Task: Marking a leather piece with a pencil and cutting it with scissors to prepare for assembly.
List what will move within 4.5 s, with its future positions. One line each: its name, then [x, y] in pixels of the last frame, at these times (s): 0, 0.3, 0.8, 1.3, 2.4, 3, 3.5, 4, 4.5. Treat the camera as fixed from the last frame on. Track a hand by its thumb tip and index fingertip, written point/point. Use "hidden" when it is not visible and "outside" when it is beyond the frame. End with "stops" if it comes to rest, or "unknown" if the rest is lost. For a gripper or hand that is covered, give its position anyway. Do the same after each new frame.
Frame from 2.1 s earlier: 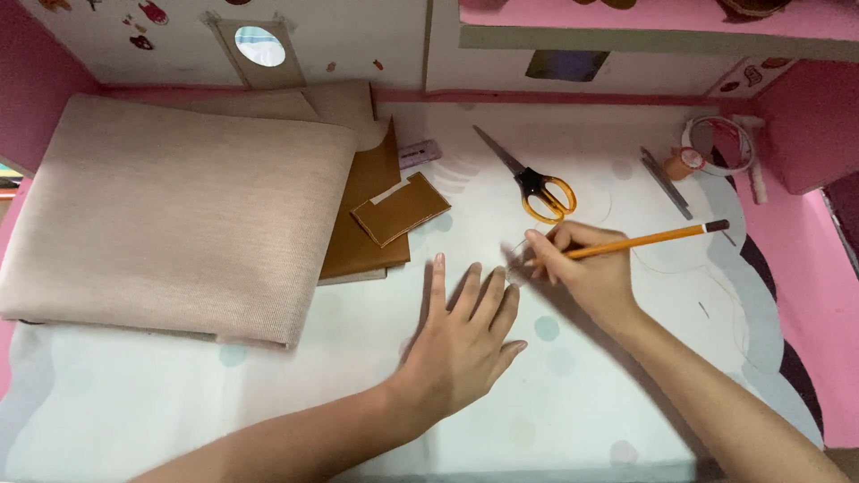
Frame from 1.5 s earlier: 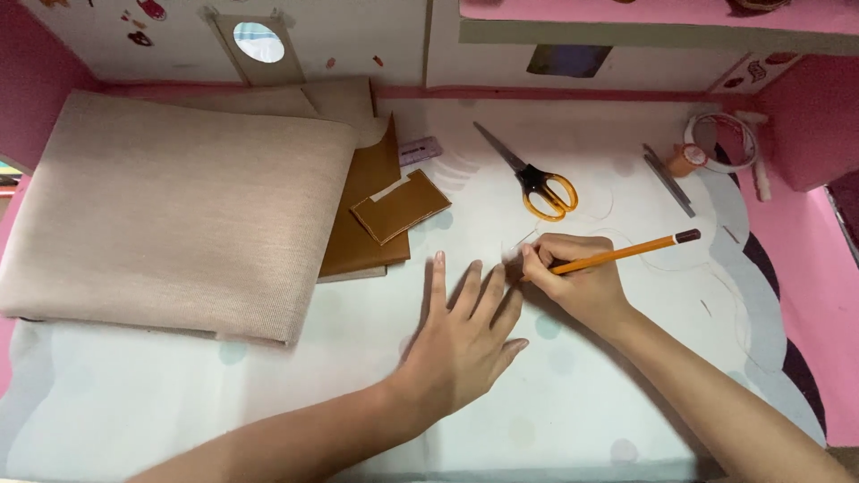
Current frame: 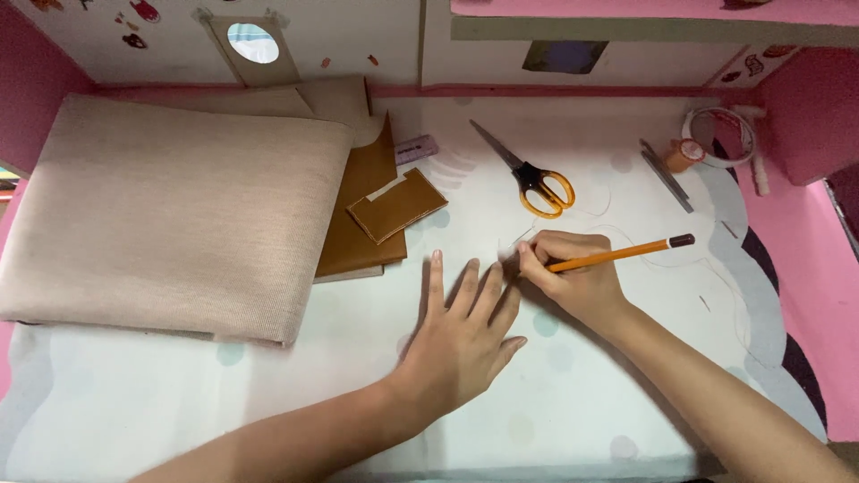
orange pencil: [607, 256] [615, 249] [614, 247] [616, 243] [608, 252] [608, 255] [608, 247] [620, 245] [606, 257]
right hand: [523, 244]/[556, 277] [531, 235]/[557, 273] [538, 232]/[560, 270] [538, 233]/[564, 269] [525, 239]/[553, 274] [522, 241]/[554, 277] [533, 235]/[562, 269] [539, 234]/[566, 270] [521, 245]/[552, 279]

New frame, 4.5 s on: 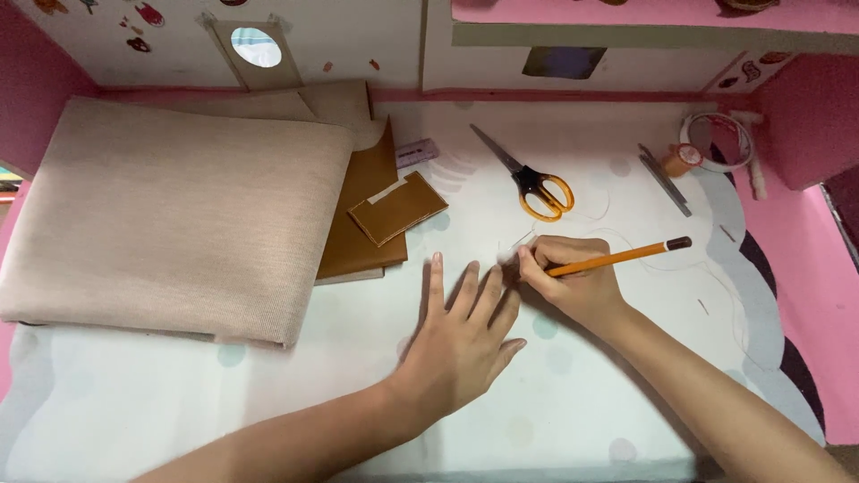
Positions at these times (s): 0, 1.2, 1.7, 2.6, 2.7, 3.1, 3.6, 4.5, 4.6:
orange pencil: [605, 260] [610, 257] [607, 253] [613, 250] [618, 247] [614, 244] [605, 254] [620, 160] [613, 167]
left hand: [525, 343]/[512, 289] [524, 342]/[513, 288] [520, 336]/[515, 287] [521, 333]/[515, 285] [521, 334]/[513, 286] [521, 336]/[514, 286] [521, 337]/[513, 288] [496, 300]/[493, 264] [492, 289]/[491, 257]
right hand: [521, 249]/[552, 282] [530, 240]/[562, 276] [527, 241]/[562, 274] [535, 233]/[561, 272] [539, 232]/[567, 272] [537, 232]/[566, 269] [527, 247]/[563, 277] [625, 183]/[637, 200] [615, 186]/[633, 195]

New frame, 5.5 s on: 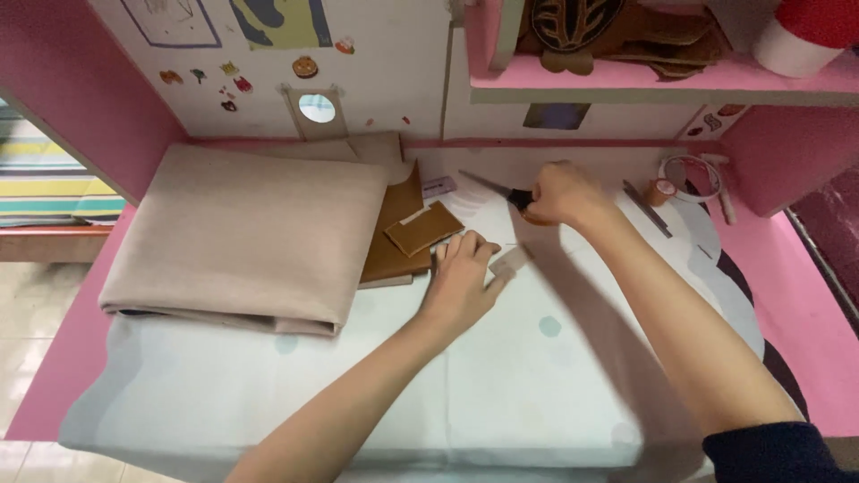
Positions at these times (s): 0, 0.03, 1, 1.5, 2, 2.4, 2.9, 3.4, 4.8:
orange and black scissors: [518, 199] [515, 197] [567, 209] [541, 259] [525, 262] [524, 269] [524, 268] [525, 264] [515, 271]
small beige leather piece: [509, 263] [508, 261] [487, 221] [464, 176] [482, 207] [475, 217] [473, 221] [481, 229] [484, 222]
left hand: [503, 274]/[497, 254] [504, 275]/[496, 254] [478, 232]/[484, 232] [455, 204]/[457, 197] [474, 219]/[476, 222] [475, 221]/[476, 226] [477, 223]/[476, 227] [485, 229]/[485, 232] [483, 227]/[487, 231]
right hand: [536, 213]/[541, 208] [533, 209]/[537, 204] [566, 228]/[571, 214] [530, 277]/[546, 292] [523, 297]/[551, 301] [520, 301]/[547, 309] [518, 298]/[547, 308] [519, 292]/[545, 305] [505, 299]/[530, 315]

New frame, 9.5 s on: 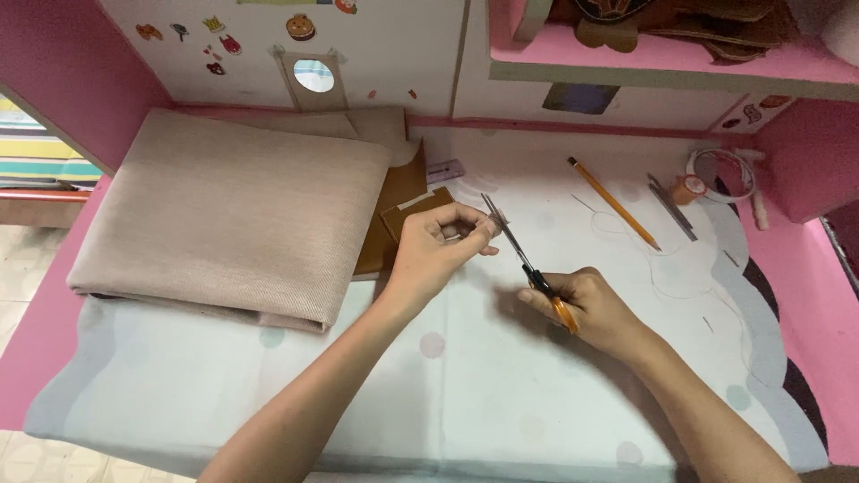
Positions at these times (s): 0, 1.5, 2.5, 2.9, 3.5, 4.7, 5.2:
left hand: [492, 233]/[496, 225] [488, 222]/[492, 218] [483, 219]/[486, 218] [482, 217]/[485, 215] [483, 222]/[486, 219] [489, 214]/[491, 214] [510, 234]/[506, 227]
right hand: [523, 297]/[551, 321] [527, 295]/[556, 320] [526, 296]/[557, 320] [524, 297]/[555, 321] [526, 298]/[557, 324] [522, 292]/[541, 313] [516, 296]/[534, 316]

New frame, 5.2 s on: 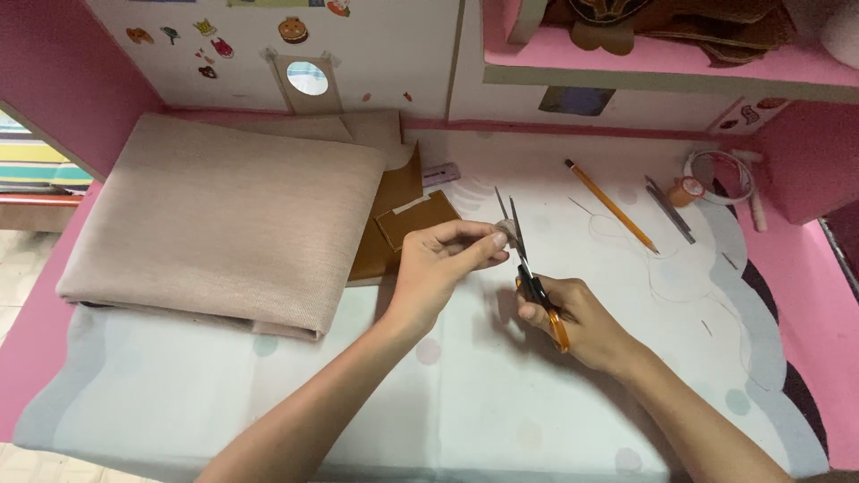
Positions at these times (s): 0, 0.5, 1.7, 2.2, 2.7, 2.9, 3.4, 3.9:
orange and black scissors: [528, 279] [528, 276] [528, 277] [528, 278] [528, 279] [528, 278] [529, 278] [559, 253]
small beige leather piece: [506, 232] [507, 235] [501, 229] [499, 229] [494, 228] [492, 228] [489, 226] [473, 212]
left hand: [506, 239]/[502, 233] [507, 244]/[504, 238] [498, 234]/[497, 233] [496, 230]/[494, 229] [493, 229]/[492, 230] [493, 227]/[492, 228] [489, 229]/[490, 229] [473, 217]/[467, 219]
right hand: [513, 301]/[532, 322] [516, 300]/[534, 322] [516, 301]/[541, 327] [515, 302]/[542, 327] [516, 302]/[545, 328] [515, 303]/[544, 328] [516, 303]/[547, 330] [544, 271]/[562, 296]

